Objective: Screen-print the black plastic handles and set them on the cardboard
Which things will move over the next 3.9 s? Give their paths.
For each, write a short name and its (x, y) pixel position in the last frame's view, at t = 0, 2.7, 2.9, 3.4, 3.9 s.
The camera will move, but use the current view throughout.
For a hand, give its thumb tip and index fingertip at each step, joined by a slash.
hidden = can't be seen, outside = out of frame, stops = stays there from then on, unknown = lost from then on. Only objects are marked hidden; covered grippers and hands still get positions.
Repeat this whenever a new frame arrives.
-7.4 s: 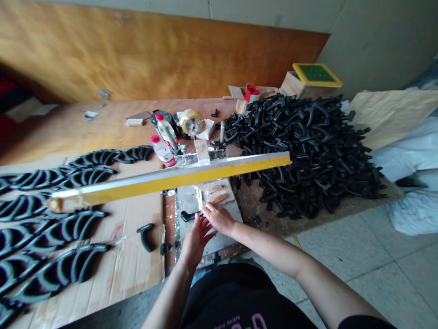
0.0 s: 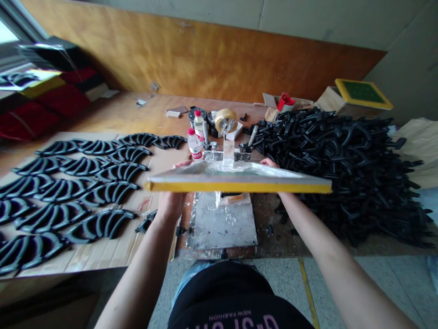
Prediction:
screen-printing frame with yellow edge: (234, 178) (233, 205) (228, 209) stops
small wooden squeegee: (229, 151) (229, 151) (229, 151) (224, 190) (227, 196)
left hand: (180, 167)/(191, 165) (183, 189)/(195, 192) (197, 206)/(195, 198) (198, 208)/(197, 202) (198, 209)/(197, 203)
right hand: (260, 165)/(257, 163) (263, 172)/(263, 166) (239, 167)/(240, 153) (231, 192)/(228, 193) (229, 198)/(225, 198)

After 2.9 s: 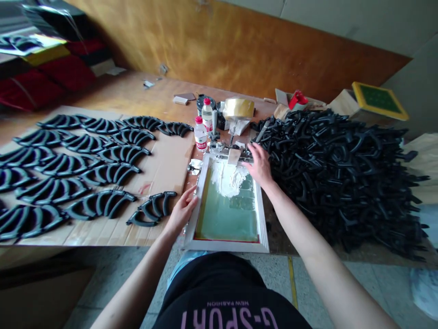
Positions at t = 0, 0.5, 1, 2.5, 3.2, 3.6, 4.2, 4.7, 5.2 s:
screen-printing frame with yellow edge: (229, 203) (227, 202) (227, 203) (257, 157) stops
small wooden squeegee: (234, 157) (231, 184) (232, 190) (235, 142) stops
black plastic handle: (149, 210) (149, 210) (149, 210) (149, 210) (149, 210) (141, 208) stops
black plastic handle: (139, 219) (139, 219) (139, 219) (139, 219) (139, 219) (131, 216) (126, 215) stops
black plastic handle: hidden hidden hidden (129, 232) (125, 228) (121, 227) (113, 226) stops
left hand: (200, 197)/(197, 188) (200, 199)/(199, 193) (200, 199)/(199, 193) (132, 232)/(145, 237) (148, 228)/(147, 224) (150, 224)/(148, 212) (142, 222)/(139, 210) (142, 219)/(139, 208) (135, 221)/(138, 210)
right hand: (245, 162)/(247, 147) (234, 186)/(231, 187) (231, 192)/(228, 192) (278, 203)/(273, 202) (216, 194)/(212, 191) (147, 214)/(148, 210) (152, 215)/(147, 210) (152, 220)/(147, 214) (139, 223)/(138, 218)

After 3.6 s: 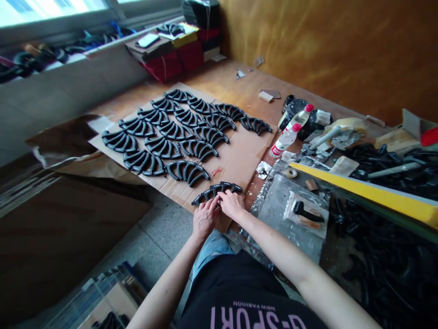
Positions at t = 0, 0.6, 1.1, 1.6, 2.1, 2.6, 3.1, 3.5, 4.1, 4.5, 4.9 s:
screen-printing frame with yellow edge: (363, 192) (363, 192) (363, 192) (363, 192) (363, 192) (363, 192) (363, 192) (363, 192) (294, 232) (289, 228) (288, 229)
small wooden squeegee: (343, 168) (343, 168) (343, 168) (343, 168) (343, 168) (343, 168) (343, 168) (343, 168) (343, 168) (327, 193) (332, 201)
black plastic handle: (235, 189) (235, 189) (233, 193) (231, 194) (248, 164) (261, 141) stops
black plastic handle: (226, 188) (225, 189) (225, 190) (223, 190) (240, 159) (255, 136) (253, 139) stops
black plastic handle: (216, 191) (214, 189) (216, 188) (214, 188) (231, 157) (248, 134) stops
black plastic handle: (207, 195) (204, 192) (205, 189) (204, 189) (223, 158) (241, 135) stops
black plastic handle: (198, 200) (194, 196) (195, 193) (195, 194) (215, 162) (235, 136) stops
left hand: (219, 209)/(219, 197) (214, 204)/(213, 192) (214, 201)/(213, 190) (210, 201)/(213, 192) (224, 186)/(226, 173) (230, 189)/(233, 181) (230, 189)/(232, 182) (249, 174)/(247, 168) (289, 218)/(272, 198) (276, 213)/(269, 202) (274, 212)/(269, 203)
right hand: (219, 200)/(219, 195) (222, 202)/(218, 194) (221, 207)/(218, 198) (210, 203)/(208, 197) (224, 171)/(227, 166) (238, 142)/(243, 140) (232, 172)/(235, 165) (312, 218)/(312, 210) (351, 208)/(363, 192) (325, 198)/(324, 194) (331, 205)/(325, 200)

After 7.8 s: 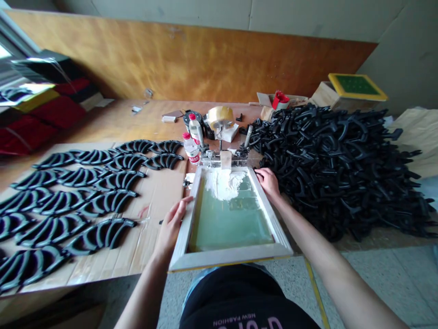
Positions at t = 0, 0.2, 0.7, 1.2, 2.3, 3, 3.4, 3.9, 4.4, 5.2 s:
screen-printing frame with yellow edge: (229, 213) (229, 212) (227, 212) (229, 214) (225, 171) (225, 171) (225, 171) (229, 171) (227, 204) (226, 212)
small wooden squeegee: (226, 160) (226, 165) (228, 190) (226, 161) (225, 151) (225, 151) (225, 151) (225, 151) (225, 151) (231, 192)
black plastic handle: hidden hidden hidden hidden hidden (275, 185) (259, 184) (227, 193) hidden hidden
left hand: (187, 202)/(192, 199) (199, 212)/(193, 203) (197, 213)/(196, 207) (188, 204)/(192, 199) unknown
right hand: (254, 177)/(250, 171) (232, 169)/(228, 156) (231, 194)/(229, 197) (230, 162)/(225, 148) (276, 184)/(273, 181) (277, 189)/(273, 188) (261, 183)/(261, 182) (228, 199)/(226, 186) unknown

